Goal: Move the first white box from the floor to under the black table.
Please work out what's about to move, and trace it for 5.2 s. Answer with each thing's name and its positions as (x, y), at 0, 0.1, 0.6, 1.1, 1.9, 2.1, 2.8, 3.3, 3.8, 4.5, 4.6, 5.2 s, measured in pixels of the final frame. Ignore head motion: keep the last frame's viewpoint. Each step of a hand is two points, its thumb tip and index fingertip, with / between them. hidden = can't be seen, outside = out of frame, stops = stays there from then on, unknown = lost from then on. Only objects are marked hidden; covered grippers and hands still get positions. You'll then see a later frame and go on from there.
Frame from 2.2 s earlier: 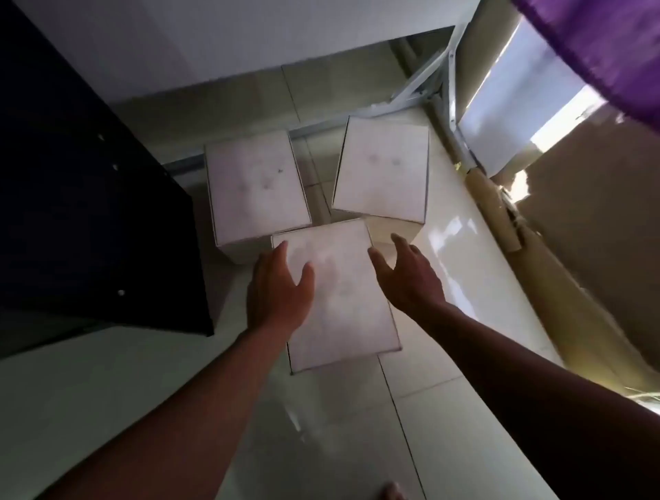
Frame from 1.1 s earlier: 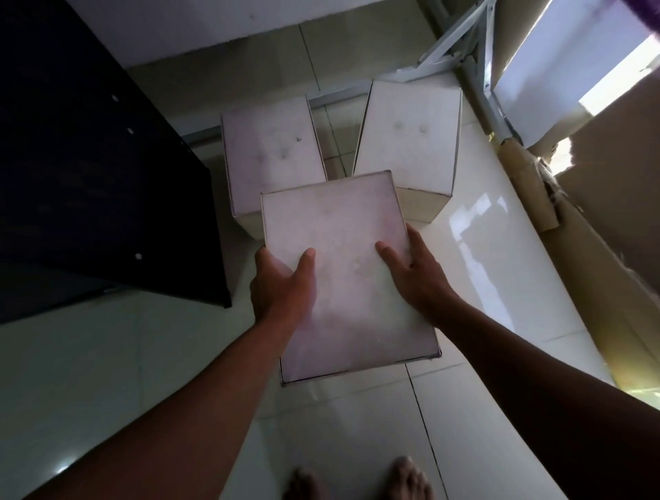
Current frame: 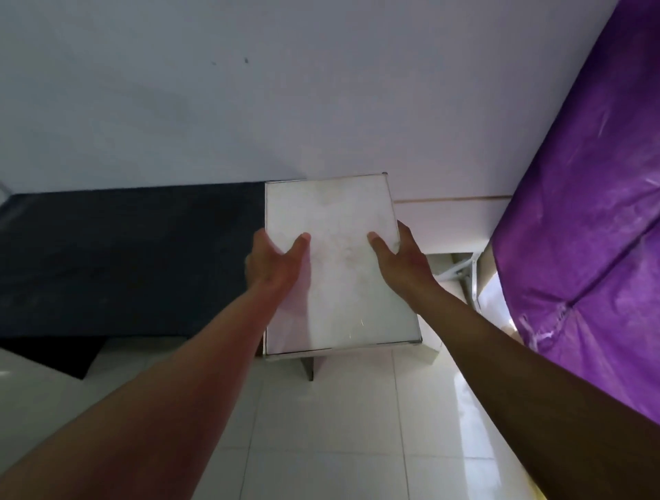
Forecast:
white cardboard box: (336, 262) (316, 261) (62, 336) outside outside outside outside (48, 424) (59, 427) (48, 422) (52, 414) (69, 381)
left hand: (303, 232)/(276, 234) (280, 229)/(253, 233) (0, 313)/outside outside outside outside outside (43, 411)/(41, 407) (56, 415)/(51, 403) (38, 457)/(50, 427) (44, 446)/(53, 419) (62, 403)/(69, 384)
right hand: (374, 230)/(390, 220) (355, 224)/(372, 216) (108, 285)/(150, 271) outside/(30, 316) outside outside outside/(17, 405) (71, 410)/(92, 406) (77, 415)/(100, 404) (53, 458)/(64, 427) (56, 447)/(66, 418) (80, 402)/(84, 384)

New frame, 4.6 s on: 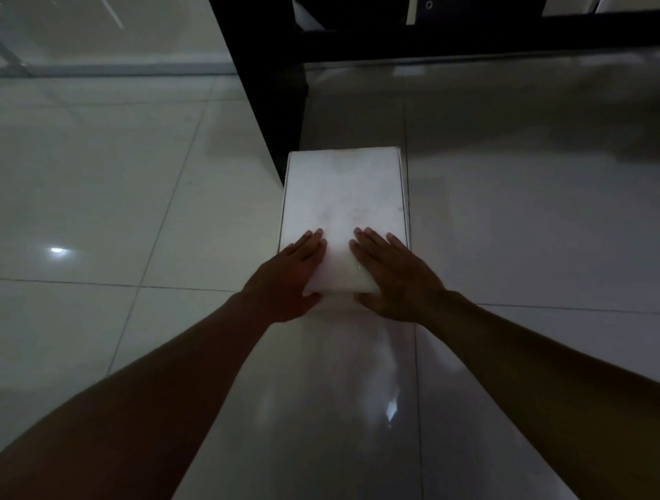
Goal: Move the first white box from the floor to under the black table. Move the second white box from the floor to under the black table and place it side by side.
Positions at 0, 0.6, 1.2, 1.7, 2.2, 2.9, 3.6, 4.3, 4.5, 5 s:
white cardboard box: (344, 218) (338, 153) (330, 111) (329, 105) (355, 69) (355, 69) (355, 69) hidden hidden hidden
left hand: (322, 293)/(322, 238) (310, 214)/(317, 174) (316, 169)/(313, 135) (323, 161)/(315, 130) (352, 128)/(349, 106) unknown
right hand: (354, 294)/(353, 236) (349, 213)/(350, 175) (344, 170)/(343, 131) (343, 164)/(344, 125) (368, 147)/(374, 119) unknown

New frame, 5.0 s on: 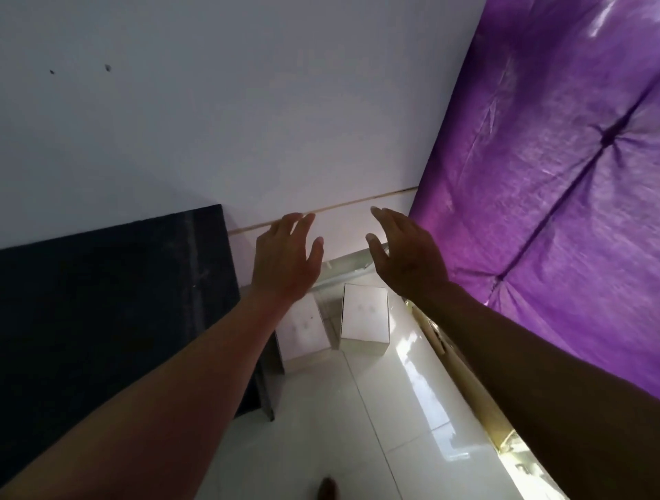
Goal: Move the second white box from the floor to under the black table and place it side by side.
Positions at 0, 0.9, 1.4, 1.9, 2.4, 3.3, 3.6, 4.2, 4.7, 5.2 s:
white cardboard box: (365, 314) (365, 314) (365, 314) (365, 315) (364, 309) (370, 243) (330, 218) (47, 334) outside outside
left hand: (317, 239)/(309, 216) (375, 245)/(365, 237) (360, 297)/(349, 291) (359, 305)/(345, 302) (354, 300)/(344, 305) (349, 230)/(327, 241) (303, 206)/(275, 219) outside outside outside
right hand: (372, 237)/(378, 213) (405, 246)/(408, 235) (379, 294)/(386, 287) (377, 307)/(389, 297) (374, 299)/(384, 287) (383, 224)/(392, 201) (345, 191)/(353, 161) (82, 274)/(101, 217) outside outside

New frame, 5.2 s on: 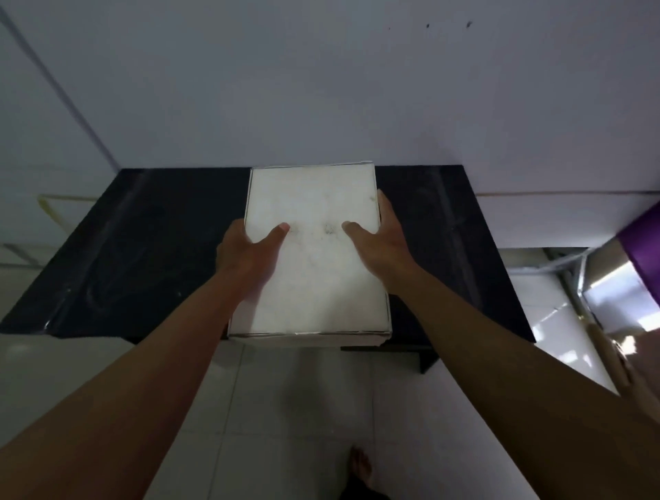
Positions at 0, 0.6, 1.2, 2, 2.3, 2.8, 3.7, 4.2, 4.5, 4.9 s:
white cardboard box: (311, 247) (202, 269) (69, 377) (51, 463) (108, 450) (201, 405) (236, 393) (226, 398) (228, 393) (237, 361)
left hand: (285, 222)/(264, 228) (177, 243)/(169, 244) (40, 349)/(43, 340) (31, 438)/(33, 427) (93, 427)/(89, 419) (187, 393)/(177, 387) (225, 385)/(212, 372) (215, 437)/(223, 396) (217, 431)/(224, 393) (230, 390)/(229, 370)
right hand: (345, 223)/(375, 190) (235, 252)/(272, 216) (103, 358)/(148, 311) (87, 446)/(127, 408) (139, 433)/(172, 401) (219, 395)/(238, 374) (249, 386)/(267, 372) (220, 435)/(235, 394) (221, 431)/(233, 391) (235, 390)/(241, 373)

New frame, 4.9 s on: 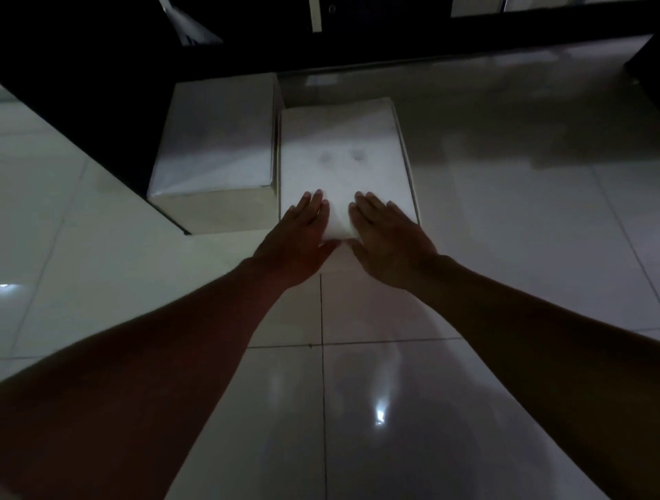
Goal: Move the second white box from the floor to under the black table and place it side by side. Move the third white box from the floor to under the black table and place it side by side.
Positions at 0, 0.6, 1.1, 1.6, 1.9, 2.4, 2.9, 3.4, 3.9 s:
white cardboard box: (345, 169) (334, 126) (333, 119) (348, 99) stops
left hand: (337, 242)/(324, 198) (325, 186)/(316, 154) (325, 178)/(315, 146) (343, 134)/(338, 112) outside unknown
right hand: (349, 242)/(353, 204) (339, 186)/(344, 155) (337, 180)/(343, 146) (357, 144)/(363, 110) outside unknown

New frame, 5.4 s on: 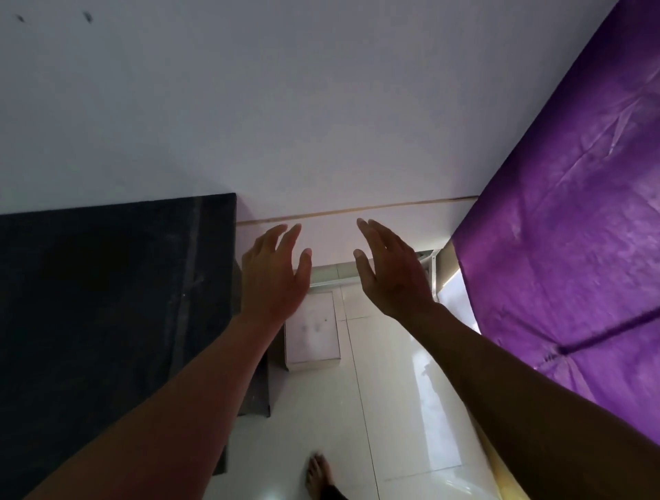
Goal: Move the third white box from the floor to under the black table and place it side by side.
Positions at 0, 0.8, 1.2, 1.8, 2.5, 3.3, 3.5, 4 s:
white cardboard box: (311, 328) (311, 328) (311, 328) (312, 330) (325, 329) (361, 321) (357, 325) (250, 383)
left hand: (307, 251)/(296, 228) (316, 308)/(305, 303) (307, 324)/(294, 319) (303, 324)/(291, 321) (315, 322)/(303, 320) (343, 311)/(315, 308) (334, 311)/(302, 309) (203, 376)/(163, 369)
right hand: (360, 251)/(363, 221) (345, 303)/(349, 289) (327, 322)/(337, 310) (322, 324)/(335, 308) (337, 323)/(351, 307) (381, 310)/(401, 280) (381, 311)/(406, 274) (287, 353)/(325, 284)

